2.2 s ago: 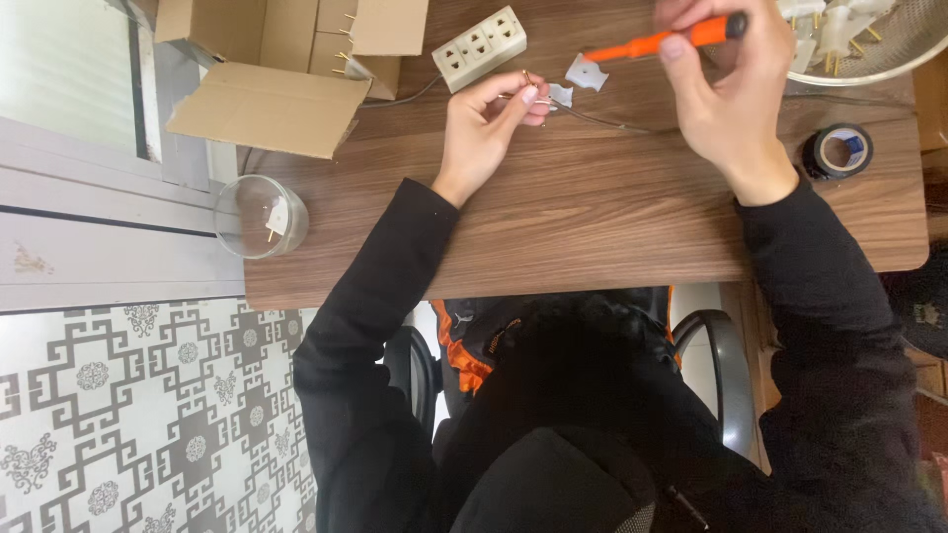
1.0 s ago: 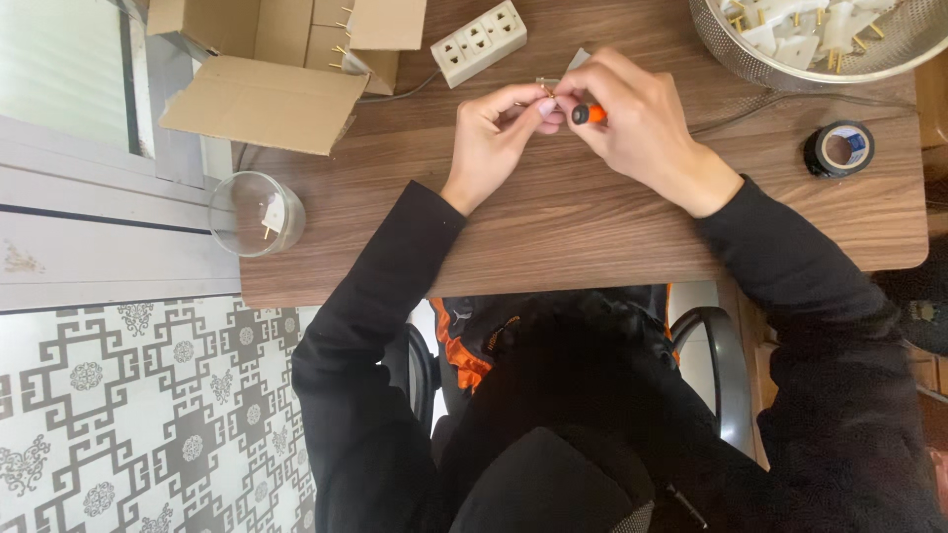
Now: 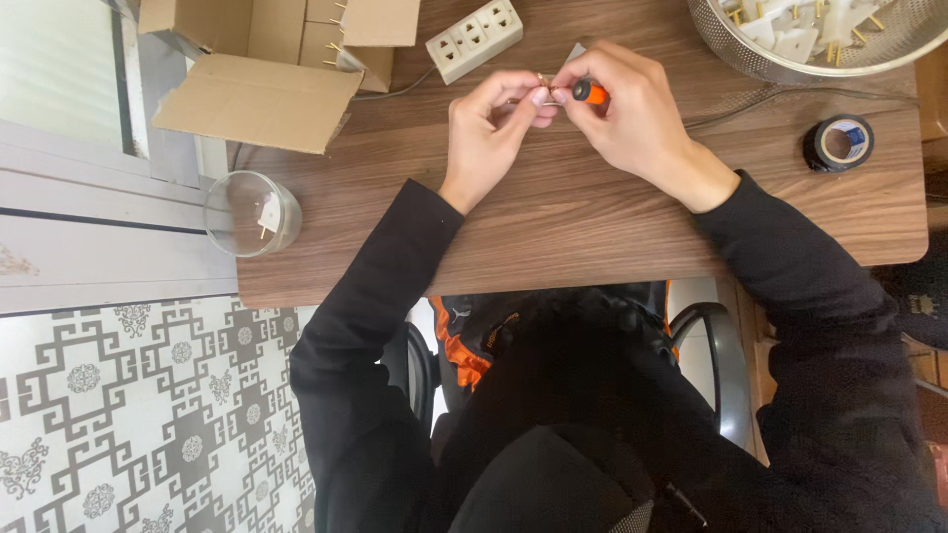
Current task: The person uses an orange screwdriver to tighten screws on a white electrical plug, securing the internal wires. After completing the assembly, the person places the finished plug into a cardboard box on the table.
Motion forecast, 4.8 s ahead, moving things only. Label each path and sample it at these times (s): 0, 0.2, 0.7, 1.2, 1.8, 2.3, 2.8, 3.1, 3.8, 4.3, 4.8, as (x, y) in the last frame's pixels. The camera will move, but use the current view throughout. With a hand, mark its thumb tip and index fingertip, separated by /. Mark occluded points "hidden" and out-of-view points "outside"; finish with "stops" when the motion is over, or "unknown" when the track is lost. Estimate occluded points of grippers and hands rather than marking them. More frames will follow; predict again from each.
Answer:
orange screwdriver: (591, 93) (609, 78) (652, 78) (632, 82) (595, 108) (609, 89) (599, 95) (608, 88) (651, 80) (622, 95) (617, 85)
brass plug pin: (542, 80) (536, 75) (533, 72) (529, 68) (505, 80) hidden hidden hidden hidden hidden hidden
brass plug pin: hidden hidden hidden hidden (530, 101) (527, 91) (539, 92) (530, 86) stops
dark cable with stripped wire ends: (702, 123) (582, 107) (605, 118) (592, 113) (714, 131) (720, 129) (712, 132) (718, 131) (602, 115) stops
left hand: (545, 96)/(546, 88) (537, 88)/(540, 81) (536, 85)/(538, 78) (533, 80)/(537, 74) (491, 90)/(491, 97) (542, 104)/(543, 79) (542, 101)/(546, 87) (540, 103)/(548, 77) (532, 94)/(540, 85) stops
right hand: (555, 91)/(561, 88) (599, 71)/(590, 70) (658, 73)/(657, 75) (596, 72)/(593, 69) (576, 107)/(576, 105) (568, 95)/(572, 90) (557, 104)/(558, 98) (559, 100)/(566, 97) (649, 58)/(654, 67) (615, 80)/(623, 85) (626, 59)/(625, 78)

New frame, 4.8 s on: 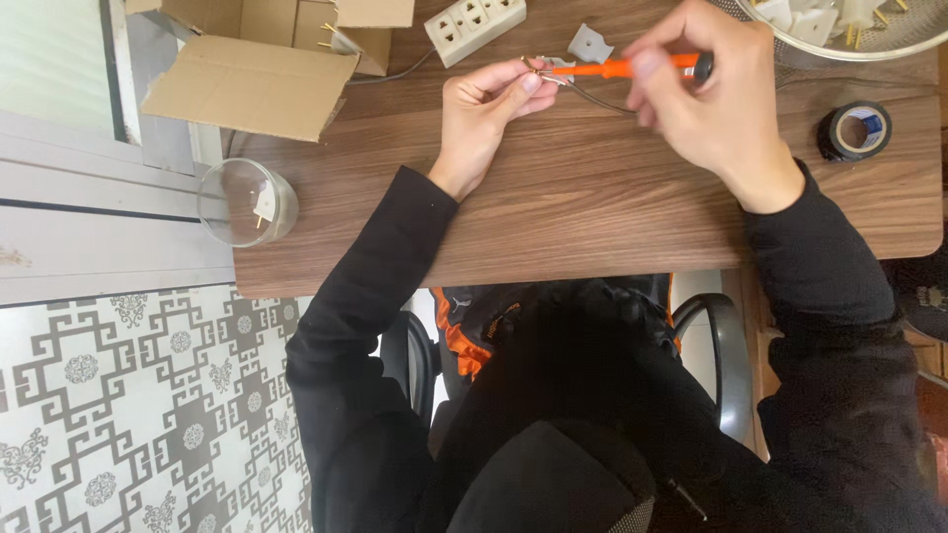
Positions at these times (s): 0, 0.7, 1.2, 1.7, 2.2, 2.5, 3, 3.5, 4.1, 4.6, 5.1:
orange screwdriver: (625, 68) (618, 69) (618, 59) (616, 64) (657, 10) (580, 75) (570, 120) (590, 56) (595, 50) (596, 55) (598, 61)
brass plug pin: (529, 65) (526, 60) (524, 60) (523, 59) (514, 51) (511, 50) (484, 32) (489, 38) (490, 37) (496, 43) (501, 51)
dark cable with stripped wire ends: (604, 104) (607, 101) (606, 99) (607, 98) (610, 92) (720, 110) (728, 118) (604, 127) stops
left hand: (536, 82)/(546, 70) (532, 76)/(540, 61) (530, 72)/(541, 62) (529, 71)/(540, 62) (526, 64)/(539, 66) (526, 65)/(538, 63) (491, 49)/(501, 43) (497, 53)/(506, 43) (499, 53)/(506, 46) (503, 57)/(510, 48) (508, 60)/(514, 56)
right hand: (635, 41)/(633, 61) (634, 46)/(633, 58) (627, 58)/(644, 25) (623, 55)/(634, 41) (658, 10)/(637, 33) (571, 89)/(582, 85) (569, 145)/(568, 116) (589, 54)/(595, 47) (594, 45)/(604, 45) (593, 47)/(599, 51) (586, 59)/(597, 49)

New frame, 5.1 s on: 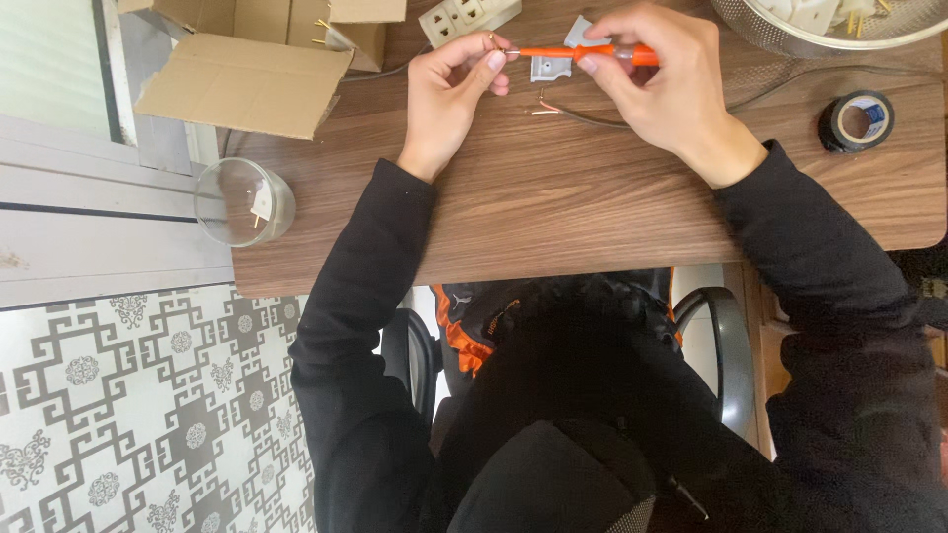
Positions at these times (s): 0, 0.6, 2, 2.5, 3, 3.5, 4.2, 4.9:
orange screwdriver: (592, 53) (593, 41) (599, 46) (589, 37) (588, 54) (593, 74) (589, 92) (590, 71)
brass plug pin: (495, 44) (495, 43) (496, 42) (494, 38) (497, 49) (506, 74) stops
left hand: (502, 53)/(508, 50) (505, 58)/(510, 51) (504, 58)/(508, 47) (497, 45)/(504, 44) (502, 57)/(509, 73) (508, 82)/(512, 86) (511, 83)/(516, 81) (505, 74)/(510, 81)
right hand: (581, 52)/(592, 41) (598, 44)/(609, 36) (597, 54)/(613, 42) (593, 42)/(604, 30) (595, 65)/(599, 46) (598, 91)/(600, 66) (595, 101)/(595, 86) (590, 83)/(590, 64)

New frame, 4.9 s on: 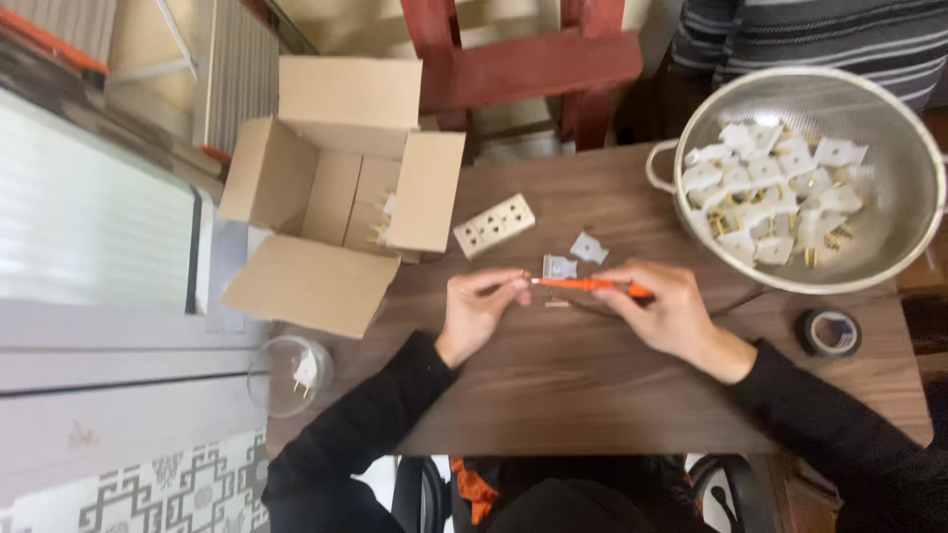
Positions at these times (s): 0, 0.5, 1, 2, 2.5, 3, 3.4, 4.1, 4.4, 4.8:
orange screwdriver: (595, 286) (585, 280) (584, 281) (612, 264) (621, 257) (639, 249) (670, 266) (642, 268) stops
brass plug pin: hidden hidden hidden (513, 281) (511, 280) (518, 276) (496, 259) (494, 259) (496, 261) (500, 264)
left hand: (524, 279)/(528, 283) (513, 269)/(519, 259) (515, 270)/(519, 258) (512, 266)/(514, 258) (504, 282)/(505, 270) (509, 277)/(516, 271) (496, 264)/(503, 259) (496, 266)/(500, 260) (501, 269)/(504, 261) (503, 271)/(508, 263)
right hand: (596, 295)/(595, 281) (584, 294)/(588, 277) (581, 284)/(587, 276) (614, 265)/(619, 257) (623, 258)/(625, 250) (645, 268)/(640, 231) (651, 265)/(659, 266) (643, 261)/(643, 252) (648, 266)/(635, 260) (642, 270)/(630, 263)

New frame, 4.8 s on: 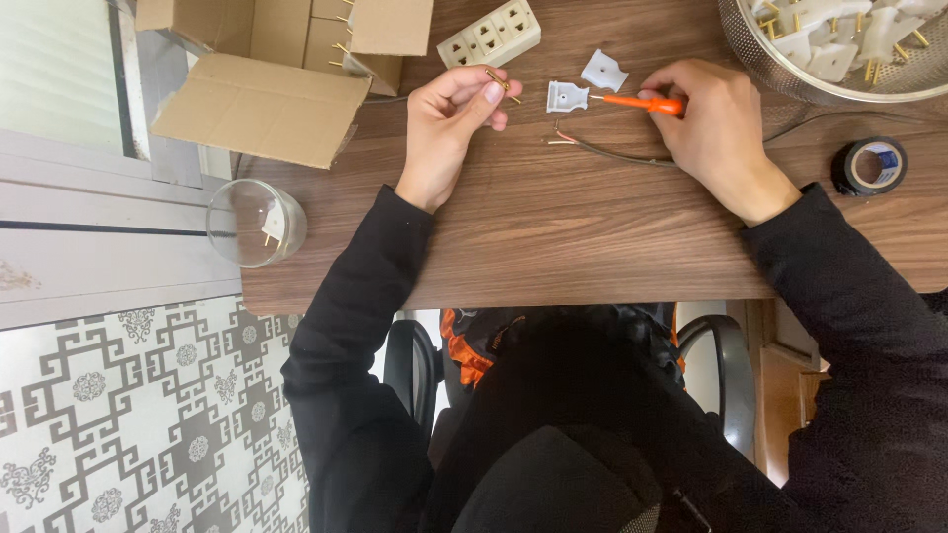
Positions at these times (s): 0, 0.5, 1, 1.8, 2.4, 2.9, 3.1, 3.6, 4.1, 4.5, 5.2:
orange screwdriver: (655, 105) (657, 105) (624, 121) (616, 146) (621, 139) (621, 132) (620, 127) (685, 55) (611, 104) (607, 107) (597, 96)
brass plug pin: (496, 78) (500, 82) (551, 96) (557, 103) (560, 101) (559, 99) (557, 98) (491, 59) (500, 69) (500, 70) (507, 72)
left hand: (500, 89)/(506, 80) (501, 91)/(505, 82) (548, 107)/(554, 95) (555, 117)/(561, 105) (554, 116)/(561, 103) (556, 116)/(559, 99) (558, 118)/(557, 100) (499, 78)/(499, 60) (505, 89)/(508, 73) stops
right hand: (662, 104)/(650, 94) (663, 105)/(658, 96) (568, 96)/(580, 94) (568, 106)/(576, 111) (564, 109)/(574, 113) (562, 111)/(569, 112) (563, 109)/(570, 111) (626, 72)/(647, 29) (610, 106)/(609, 96) (603, 107)/(603, 99) (603, 99)/(598, 92)

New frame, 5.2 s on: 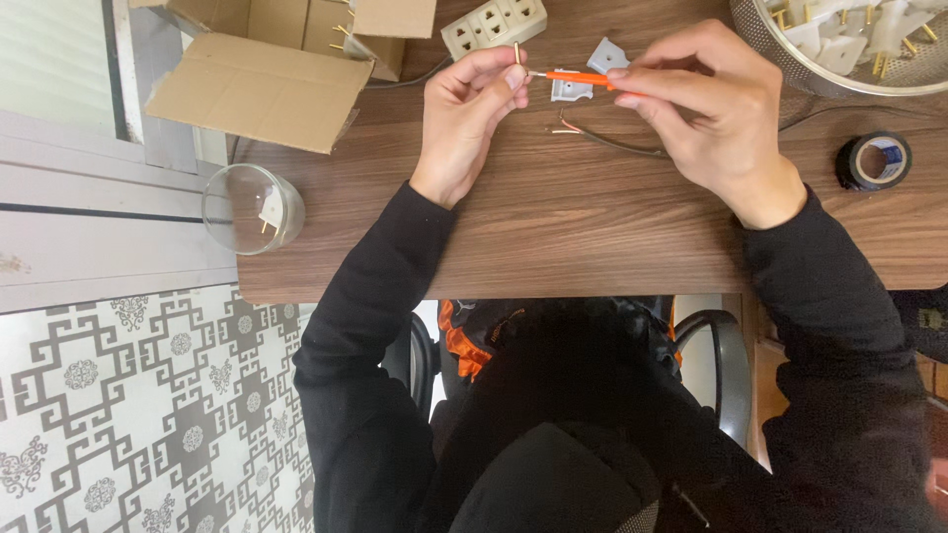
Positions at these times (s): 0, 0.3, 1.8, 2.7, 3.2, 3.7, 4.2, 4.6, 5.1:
orange screwdriver: (610, 81) (623, 89) (635, 70) (637, 68) (640, 68) (640, 74) (635, 73) (634, 72) (632, 86)
brass plug pin: (517, 56) (518, 56) (531, 59) stops
right hand: (615, 85)/(611, 78) (611, 105)/(621, 79) (629, 65)/(650, 57) (642, 59)/(661, 58) (651, 70)/(684, 41) (657, 50)/(672, 76) (645, 73)/(656, 55) (645, 65)/(653, 61) (629, 84)/(639, 77)

